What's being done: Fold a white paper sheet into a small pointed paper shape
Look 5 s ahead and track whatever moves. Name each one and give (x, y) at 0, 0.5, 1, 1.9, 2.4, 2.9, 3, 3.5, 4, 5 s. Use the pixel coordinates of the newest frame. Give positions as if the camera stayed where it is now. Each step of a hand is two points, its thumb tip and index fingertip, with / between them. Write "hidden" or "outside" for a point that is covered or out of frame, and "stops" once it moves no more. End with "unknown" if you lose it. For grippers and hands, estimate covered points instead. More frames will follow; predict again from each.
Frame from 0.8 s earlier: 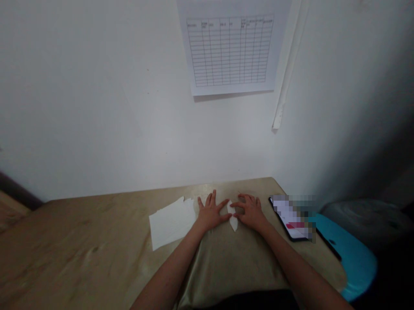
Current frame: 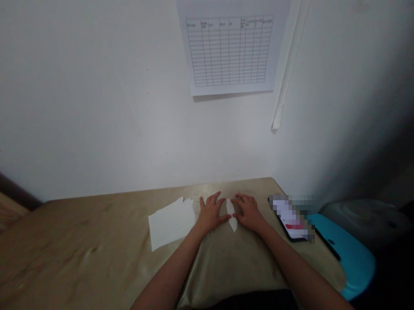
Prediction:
left hand: (229, 217)/(225, 200) (227, 220)/(229, 212) (228, 221)/(229, 213) (229, 214)/(229, 215) (229, 214)/(229, 213) (227, 211)/(228, 211) (227, 210)/(228, 211) (227, 210)/(227, 211) (226, 211)/(225, 207) (227, 211)/(229, 205)
right hand: (235, 214)/(231, 200) (239, 215)/(231, 213) (237, 214)/(232, 215) (236, 213)/(232, 212) stops

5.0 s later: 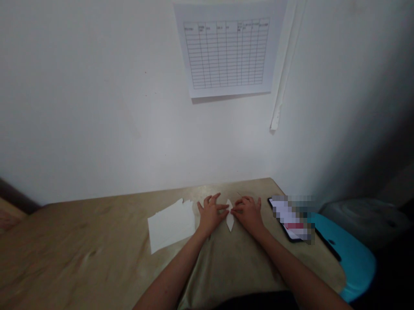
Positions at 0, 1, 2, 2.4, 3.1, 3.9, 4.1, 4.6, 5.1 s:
right hand: (233, 210)/(232, 211) (233, 212)/(229, 202) (233, 210)/(232, 210) (233, 211)/(230, 204) (232, 211)/(230, 201) (234, 210)/(232, 206) (234, 210)/(231, 206) (233, 210)/(232, 208) (235, 208)/(235, 207)

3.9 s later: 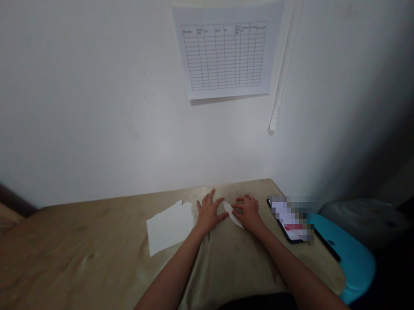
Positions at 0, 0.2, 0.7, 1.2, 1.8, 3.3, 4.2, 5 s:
small folded white paper: (232, 214) (231, 213) (228, 211) (227, 208) (231, 205) (230, 215) (230, 214) (229, 207)
left hand: (226, 215)/(224, 201) (228, 215)/(226, 203) (225, 214)/(223, 206) (225, 212)/(224, 202) (224, 211)/(226, 203) (225, 219)/(227, 212) stops
right hand: (234, 211)/(232, 207) (234, 211)/(231, 207) (233, 211)/(232, 209) (234, 209)/(235, 209) (238, 208)/(234, 210) (236, 216)/(230, 216) (235, 216)/(230, 215) (233, 211)/(231, 211)

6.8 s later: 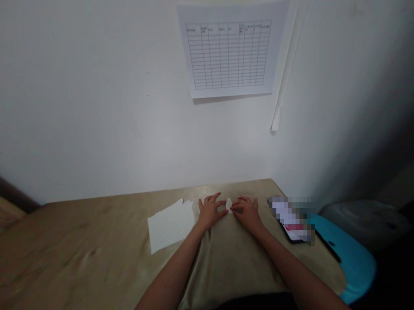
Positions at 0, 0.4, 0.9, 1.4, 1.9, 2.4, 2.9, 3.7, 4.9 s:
left hand: (227, 212)/(227, 202) (228, 212)/(226, 210) (229, 212)/(227, 211) (228, 210)/(226, 204) (229, 212)/(229, 207) (229, 212)/(228, 201) (227, 211)/(227, 198) (223, 208)/(224, 206) (229, 210)/(230, 206)

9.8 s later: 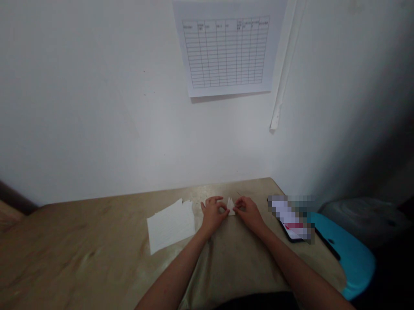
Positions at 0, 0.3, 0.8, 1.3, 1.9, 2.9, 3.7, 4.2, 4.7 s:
left hand: (228, 211)/(227, 211) (227, 212)/(227, 205) (229, 212)/(231, 207) (231, 212)/(230, 200) (229, 214)/(231, 208) (229, 214)/(230, 208) (231, 214)/(228, 200) stops

